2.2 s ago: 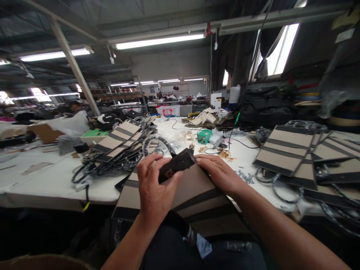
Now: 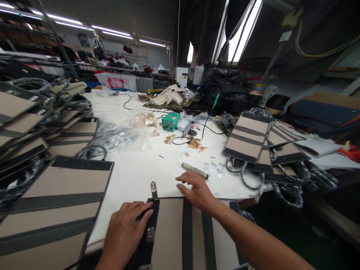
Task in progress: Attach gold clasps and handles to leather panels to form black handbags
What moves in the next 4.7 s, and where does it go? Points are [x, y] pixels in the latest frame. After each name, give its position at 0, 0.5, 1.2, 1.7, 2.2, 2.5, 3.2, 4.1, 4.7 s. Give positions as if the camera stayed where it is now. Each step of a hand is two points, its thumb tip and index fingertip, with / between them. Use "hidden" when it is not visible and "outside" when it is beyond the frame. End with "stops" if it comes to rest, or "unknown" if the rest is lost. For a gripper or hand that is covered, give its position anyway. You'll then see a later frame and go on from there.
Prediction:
black and beige handbag panel with handles and clasps: [196, 236] [196, 240] [195, 249] [193, 243] [192, 241] [190, 238] [192, 246] [193, 245] [196, 244]
narrow silver backing plate: hidden [211, 170] [152, 208] hidden hidden hidden [155, 209] [151, 208] [154, 209]
left hand: [150, 210]/[153, 205] [150, 215]/[154, 204] [153, 218]/[154, 205] [152, 219]/[153, 208] [149, 223]/[154, 207] [149, 223]/[154, 207] [149, 225]/[153, 206] [148, 215]/[148, 204] [154, 210]/[147, 216]
right hand: [180, 185]/[176, 180] [212, 170]/[210, 171] [154, 211]/[154, 214] [164, 212]/[160, 207] [166, 213]/[160, 210] [165, 216]/[158, 211] [160, 212]/[158, 209] [158, 211]/[156, 211] [158, 209]/[156, 211]

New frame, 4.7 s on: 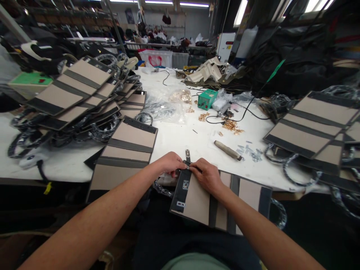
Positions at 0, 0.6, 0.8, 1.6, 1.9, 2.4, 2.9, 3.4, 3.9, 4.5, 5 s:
black and beige handbag panel with handles and clasps: [222, 201] [221, 199] [221, 197] [219, 196] [220, 198] [220, 199] [217, 195] stops
tape-wrapped metal hand tool: [228, 151] [224, 148] [222, 147] [204, 152] [194, 157] [211, 159] [207, 160] [202, 156] [186, 156] [195, 155] [190, 158]
right hand: [191, 168]/[189, 169] [220, 148]/[220, 141] [222, 142]/[219, 137] [199, 146]/[199, 142] [198, 161]/[195, 154] [212, 149]/[214, 152] [212, 148]/[212, 157] [192, 149]/[197, 158] [179, 149]/[183, 156] [190, 147]/[195, 156] [186, 151]/[191, 158]

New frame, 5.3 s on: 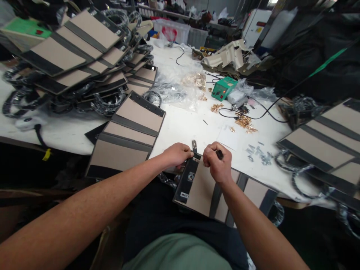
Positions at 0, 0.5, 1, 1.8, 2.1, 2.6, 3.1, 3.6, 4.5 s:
black and beige handbag panel with handles and clasps: [225, 195] [231, 194] [232, 199] [230, 196] [229, 194] [226, 198] [226, 195] stops
tape-wrapped metal hand tool: [213, 155] [211, 170] [208, 170] [218, 175] [205, 175] [223, 176] [191, 167] [172, 168] [202, 174]
left hand: [194, 154]/[188, 160] [199, 151]/[193, 158] [196, 170]/[195, 160] [185, 198]/[197, 183] stops
right hand: [206, 148]/[209, 157] [204, 172]/[203, 162] [203, 173]/[202, 164] [221, 160]/[216, 170] [201, 165]/[200, 176] [216, 166]/[213, 177] [181, 157]/[186, 168] [162, 167]/[172, 171] [199, 167]/[200, 179]

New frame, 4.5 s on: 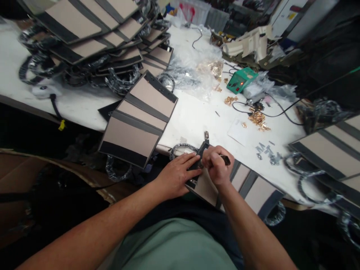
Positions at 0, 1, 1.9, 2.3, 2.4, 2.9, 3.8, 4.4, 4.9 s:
black and beige handbag panel with handles and clasps: [235, 184] [287, 196] [210, 172] [210, 170] [211, 171] [212, 175] [212, 171] [197, 152] [191, 143]
tape-wrapped metal hand tool: [215, 161] hidden hidden hidden hidden hidden hidden [233, 133] [233, 133]
left hand: [193, 184]/[204, 172] [255, 155]/[235, 107] [224, 100]/[225, 108] [223, 99]/[234, 102] [226, 99]/[237, 101] [230, 106]/[235, 101] [196, 104]/[207, 108] [184, 143]/[193, 136] [142, 122]/[162, 124]

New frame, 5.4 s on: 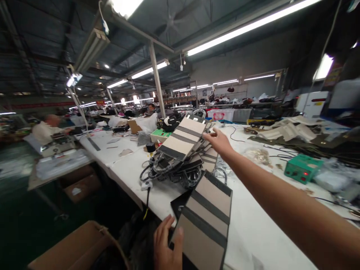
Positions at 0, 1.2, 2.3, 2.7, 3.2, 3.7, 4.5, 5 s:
black and beige handbag panel with handles and clasps: [183, 137] [186, 144] stops
black and beige handbag panel with wrapped handles: [205, 221] outside outside outside outside outside outside outside
tape-wrapped metal hand tool: [354, 268] [354, 268] [354, 268] [354, 268] [354, 268] [354, 268] outside outside
narrow silver backing plate: [204, 121] hidden [199, 130] stops
right hand: [205, 134]/[211, 131] outside unknown

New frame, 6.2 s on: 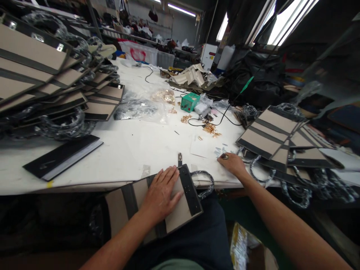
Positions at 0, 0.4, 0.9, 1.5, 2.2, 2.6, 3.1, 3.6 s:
tape-wrapped metal hand tool: [225, 157] [224, 159] [200, 185] [198, 184] [197, 188] [197, 192] [198, 191] [217, 171]
square silver backing plate: hidden [214, 162] [188, 192] [187, 191] stops
right hand: [219, 159]/[221, 160] [214, 164]/[214, 161] [187, 190]/[187, 189] [187, 188]/[186, 188] [188, 189]/[186, 186] [189, 193]/[186, 187] [189, 192]/[187, 186] [205, 169]/[205, 166]

